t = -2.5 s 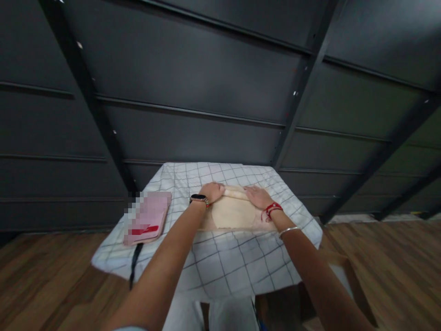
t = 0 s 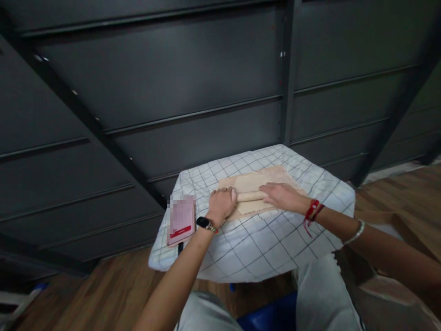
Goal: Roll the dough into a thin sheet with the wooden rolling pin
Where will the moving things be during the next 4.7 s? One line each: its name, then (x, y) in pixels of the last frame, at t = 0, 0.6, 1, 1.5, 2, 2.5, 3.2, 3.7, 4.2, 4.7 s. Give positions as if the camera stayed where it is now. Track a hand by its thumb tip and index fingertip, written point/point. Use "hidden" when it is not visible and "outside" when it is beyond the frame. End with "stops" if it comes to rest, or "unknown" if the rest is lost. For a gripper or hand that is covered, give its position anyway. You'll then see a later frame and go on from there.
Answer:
wooden rolling pin: (249, 196) (241, 197) (240, 198) (242, 199) (242, 203) (236, 207) (235, 205) stops
left hand: (234, 191)/(232, 193) (230, 186)/(233, 182) (233, 188)/(235, 184) (232, 189)/(235, 186) (231, 191)/(234, 189) (227, 194)/(230, 189) (226, 194)/(229, 192) (225, 193)/(227, 189) (226, 192)/(226, 189) (226, 191)/(228, 186)
right hand: (264, 201)/(262, 196) (247, 195)/(242, 192) (247, 203)/(240, 197) (249, 205)/(243, 197) (248, 212)/(241, 202) (250, 211)/(242, 202) (248, 217)/(241, 207) (248, 218)/(241, 208) (248, 215)/(240, 205) (248, 213)/(240, 204)

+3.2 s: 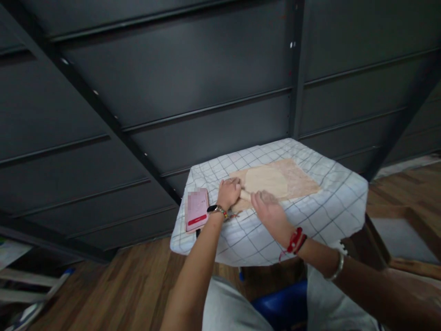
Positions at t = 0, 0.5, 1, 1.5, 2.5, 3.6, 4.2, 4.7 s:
wooden rolling pin: (247, 196) (246, 196) (247, 194) (246, 194) (249, 190) (249, 188) (249, 187) (253, 185)
left hand: (237, 186)/(240, 184) (237, 185)/(238, 182) (237, 184)/(237, 181) (237, 183)/(238, 178) (241, 179)/(241, 172) (247, 178)/(248, 166) (249, 175)/(249, 167) (250, 175)/(251, 171)
right hand: (261, 205)/(253, 197) (261, 206)/(253, 198) (260, 204)/(252, 195) (260, 202)/(252, 194) (262, 196)/(257, 188) (260, 191)/(256, 185) (260, 190)/(255, 185) (263, 187)/(260, 182)

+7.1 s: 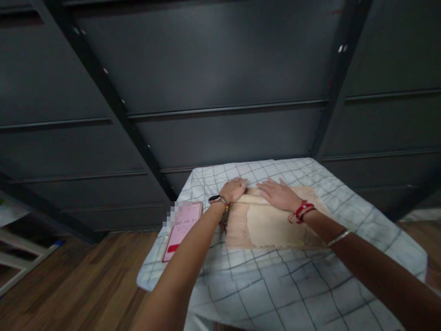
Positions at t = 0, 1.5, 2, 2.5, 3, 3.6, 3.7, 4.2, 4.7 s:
wooden rolling pin: (254, 200) (250, 220) (246, 213) (263, 223) (256, 221) (251, 216) (250, 213) (254, 217) (256, 214)
left hand: (244, 183)/(247, 181) (250, 228)/(238, 212) (247, 223)/(238, 212) (258, 237)/(242, 220) (254, 227)/(234, 213) (249, 220)/(234, 210) (246, 218)/(232, 210) (253, 230)/(240, 218) (252, 220)/(238, 209)
right hand: (261, 192)/(257, 186) (242, 197)/(234, 190) (237, 190)/(233, 185) (268, 201)/(258, 194) (255, 200)/(243, 193) (241, 195)/(231, 186) (238, 193)/(229, 185) (246, 197)/(237, 190) (253, 197)/(244, 191)

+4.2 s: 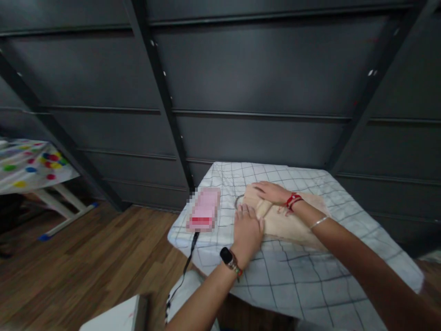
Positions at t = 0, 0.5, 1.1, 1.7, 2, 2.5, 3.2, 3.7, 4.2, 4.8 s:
wooden rolling pin: (263, 210) (265, 208) (262, 205) (256, 201) (268, 206) (273, 209) (266, 201) (264, 197) (260, 191) (257, 192)
left hand: (261, 219)/(250, 208) (261, 211)/(250, 200) (257, 205)/(248, 199) (248, 202)/(242, 197) (269, 221)/(261, 205) (266, 209)/(256, 197) (256, 197)/(251, 192) (254, 192)/(250, 188) (251, 187)/(247, 190) (247, 187)/(244, 187)
right hand: (258, 192)/(251, 186) (264, 193)/(257, 187) (255, 184)/(248, 179) (242, 179)/(237, 175) (260, 191)/(256, 182) (275, 203)/(269, 194) (264, 190)/(258, 183) (260, 180)/(255, 175) unknown

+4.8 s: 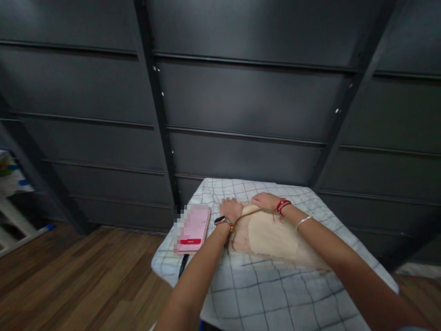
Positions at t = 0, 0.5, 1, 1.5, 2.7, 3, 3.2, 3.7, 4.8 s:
wooden rolling pin: (249, 210) (269, 231) (274, 221) (271, 216) (274, 219) (271, 217) (271, 213) (269, 209) (269, 204)
left hand: (240, 205)/(236, 204) (259, 226)/(255, 215) (270, 213)/(266, 205) (269, 203)/(266, 197) (268, 216)/(268, 207) (268, 220)/(268, 203) (272, 219)/(270, 197) (271, 210)/(271, 190) (268, 195)/(266, 193)
right hand: (251, 202)/(254, 206) (281, 238)/(282, 236) (278, 223)/(275, 214) (278, 210)/(275, 204) (280, 219)/(279, 219) (277, 223)/(275, 212) (275, 216)/(274, 205) (274, 205)/(272, 200) (276, 193)/(277, 198)

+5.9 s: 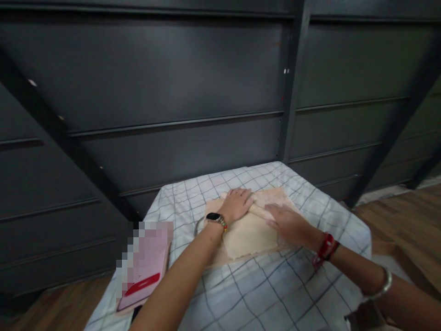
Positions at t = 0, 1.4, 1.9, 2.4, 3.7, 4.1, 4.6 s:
wooden rolling pin: (259, 212) (245, 220) (258, 220) (269, 218) (258, 232) (261, 238) (264, 238)
left hand: (253, 199)/(253, 194) (239, 205)/(242, 199) (257, 199)/(262, 198) (270, 195)/(274, 190) (261, 213)/(266, 200) (266, 209)/(274, 205) (267, 210)/(275, 206)
right hand: (269, 221)/(264, 211) (255, 251)/(247, 242) (266, 248)/(259, 231) (279, 240)/(270, 221) (270, 269)/(258, 249) (272, 268)/(257, 251) (273, 268)/(261, 252)

